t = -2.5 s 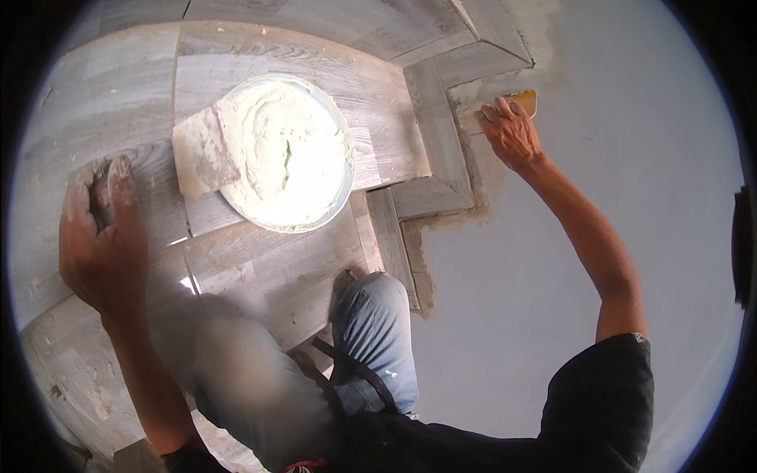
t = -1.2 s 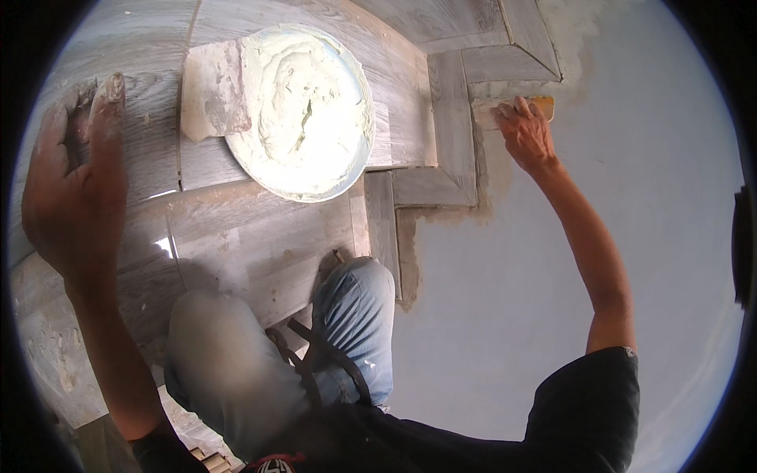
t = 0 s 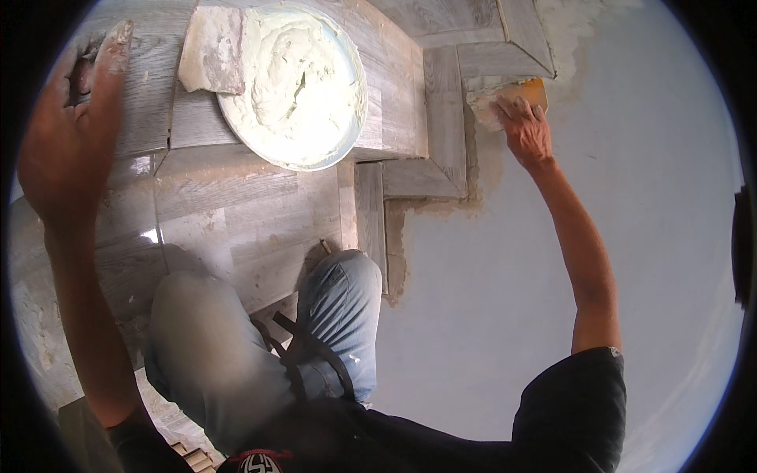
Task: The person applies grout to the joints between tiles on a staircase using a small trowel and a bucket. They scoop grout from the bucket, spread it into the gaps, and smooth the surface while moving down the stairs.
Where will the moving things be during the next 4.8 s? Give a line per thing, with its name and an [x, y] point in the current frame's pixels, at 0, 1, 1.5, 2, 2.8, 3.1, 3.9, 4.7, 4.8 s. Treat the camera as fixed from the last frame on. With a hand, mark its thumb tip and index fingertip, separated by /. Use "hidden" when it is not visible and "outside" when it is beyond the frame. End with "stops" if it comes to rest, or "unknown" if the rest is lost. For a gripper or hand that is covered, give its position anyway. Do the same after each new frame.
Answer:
orange plastic spreader: [509, 101] [497, 124] [507, 83] [533, 126] [466, 183] [432, 192] [417, 190] [435, 193] [437, 196]
metal putty knife: [213, 50] [213, 50] [213, 50] [213, 50] [213, 50] [219, 54] [369, 14] [462, 185] [466, 185]
left hand: [110, 72]/[78, 53] [109, 77]/[95, 48] unknown
right hand: [512, 125]/[499, 106] [509, 130]/[496, 120] [527, 99]/[504, 92] [544, 143]/[529, 128] [487, 199]/[475, 176] [452, 209]/[439, 184] [432, 207]/[416, 188] [431, 209]/[432, 190] [428, 210]/[438, 190]

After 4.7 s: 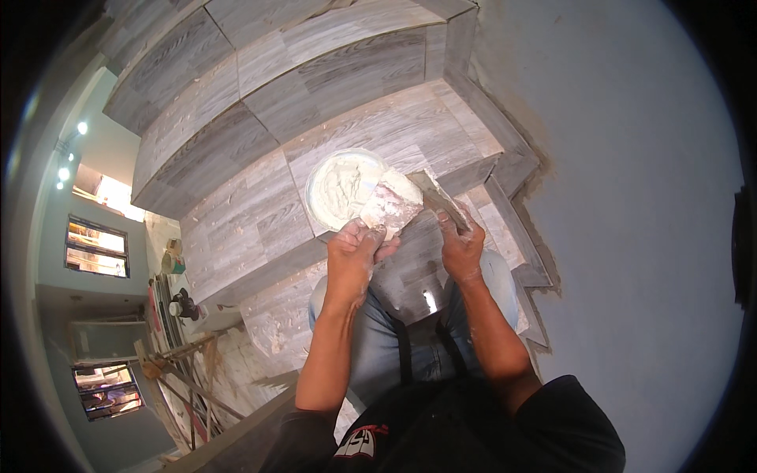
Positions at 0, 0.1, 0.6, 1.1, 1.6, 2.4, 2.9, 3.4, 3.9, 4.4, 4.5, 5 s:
orange plastic spreader: [440, 201] [439, 203] [437, 206] [446, 226] [422, 244] [425, 238] [479, 227] [500, 226] [514, 214] [529, 96] [497, 47] [467, 42]
metal putty knife: [392, 203] [392, 203] [392, 197] [380, 182] [388, 191] [374, 206] [333, 186] [335, 193] stops
left hand: [381, 228]/[384, 220] [382, 228]/[385, 219] [379, 224]/[382, 212] [365, 217]/[362, 203] [367, 223]/[363, 208] [339, 221]/[345, 205] [324, 206]/[322, 205] [297, 207]/[282, 204] [260, 219]/[245, 216] [262, 223]/[248, 217] [261, 226]/[246, 218] [357, 335]/[343, 332]
right hand: [438, 215]/[438, 200] [437, 216]/[437, 199] [441, 221]/[437, 201] [459, 230]/[456, 221] [450, 238]/[441, 226] [457, 235]/[442, 218] [507, 228]/[492, 212] [521, 228]/[513, 211] [533, 213]/[526, 200] [541, 87]/[540, 75] [500, 29]/[504, 21] [476, 43]/[469, 56]

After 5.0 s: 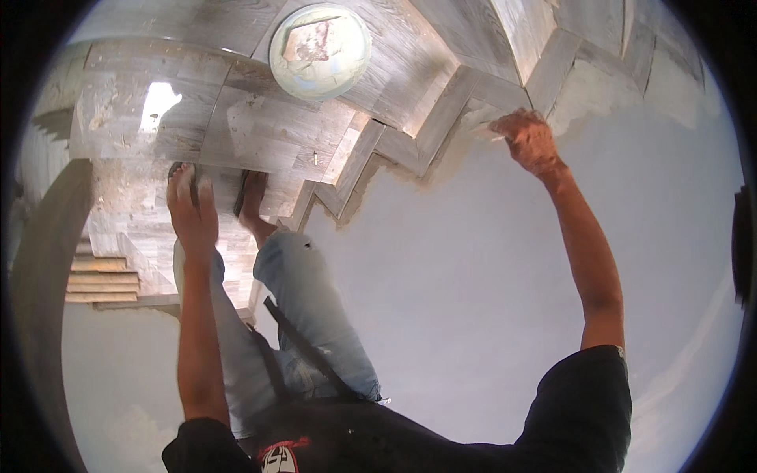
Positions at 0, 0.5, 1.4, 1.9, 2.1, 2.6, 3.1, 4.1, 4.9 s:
orange plastic spreader: [509, 123] [486, 111] [500, 111] [499, 100] [492, 109] [496, 107] [502, 103] [487, 109] [499, 90]
left hand: [208, 182]/[192, 167] [231, 214]/[223, 210] [224, 213]/[217, 210] stops
right hand: [508, 131]/[496, 123] [492, 126]/[477, 119] [504, 121]/[492, 113] [502, 110]/[497, 104] [496, 116]/[490, 110] [503, 116]/[493, 110] [506, 113]/[499, 107] [494, 120]/[489, 115] [503, 99]/[497, 94]

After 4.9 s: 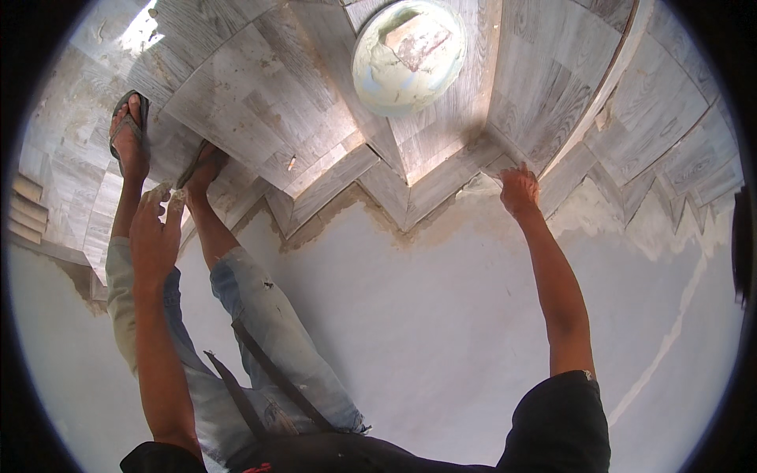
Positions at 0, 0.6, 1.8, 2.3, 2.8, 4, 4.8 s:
orange plastic spreader: [507, 176] [482, 191] [478, 216] [478, 218] [500, 192] [505, 177] [486, 190]
right hand: [508, 186]/[503, 179] [490, 199]/[478, 193] [481, 228]/[468, 219] [484, 230]/[470, 218] [501, 203]/[494, 195] [507, 187]/[501, 183] [496, 196]/[485, 190]

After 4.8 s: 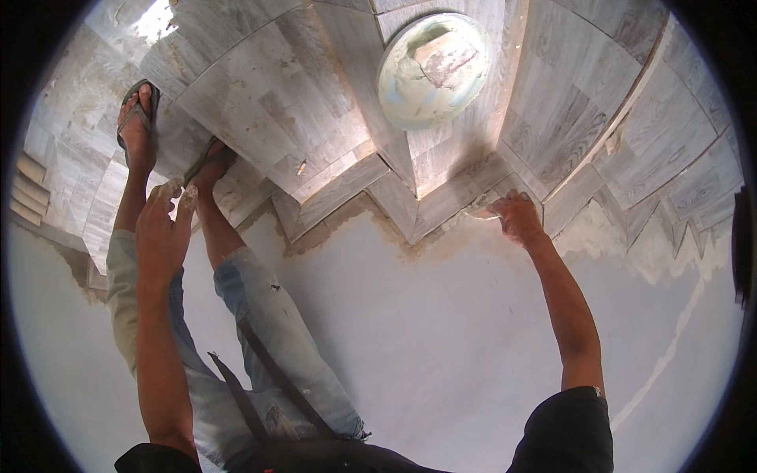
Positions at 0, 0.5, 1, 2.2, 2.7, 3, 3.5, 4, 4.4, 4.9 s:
orange plastic spreader: [493, 207] [507, 194] [512, 193] [466, 250] [475, 236] [476, 262] [489, 236] [497, 207] [462, 238] [460, 230]
right hand: [503, 214]/[492, 207] [510, 204]/[503, 197] [515, 201]/[508, 196] [462, 264]/[454, 251] [467, 254]/[459, 240] [470, 273]/[464, 261] [481, 246]/[479, 241] [493, 217]/[491, 215] [456, 244]/[452, 241] [461, 242]/[450, 234]

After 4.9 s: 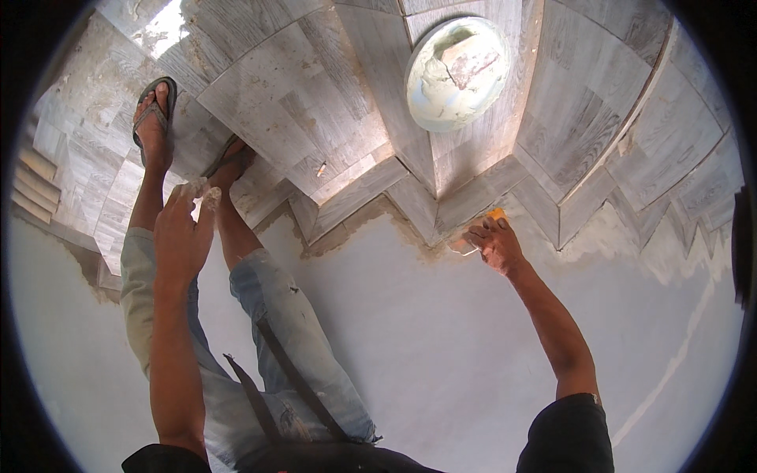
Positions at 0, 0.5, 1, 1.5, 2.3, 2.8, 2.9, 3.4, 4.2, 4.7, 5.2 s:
orange plastic spreader: [478, 231] [518, 206] [519, 205] [522, 196] [488, 219] [459, 250] [485, 231] [507, 213] [517, 205] [470, 246] [487, 224]
right hand: [480, 243]/[468, 235] [521, 218]/[513, 210] [515, 215]/[513, 213] [525, 196]/[526, 191] [488, 217]/[489, 217] [466, 250]/[463, 248] [488, 234]/[485, 231] [510, 219]/[510, 214] [520, 208]/[519, 204] [465, 250]/[462, 245] [491, 226]/[491, 223]

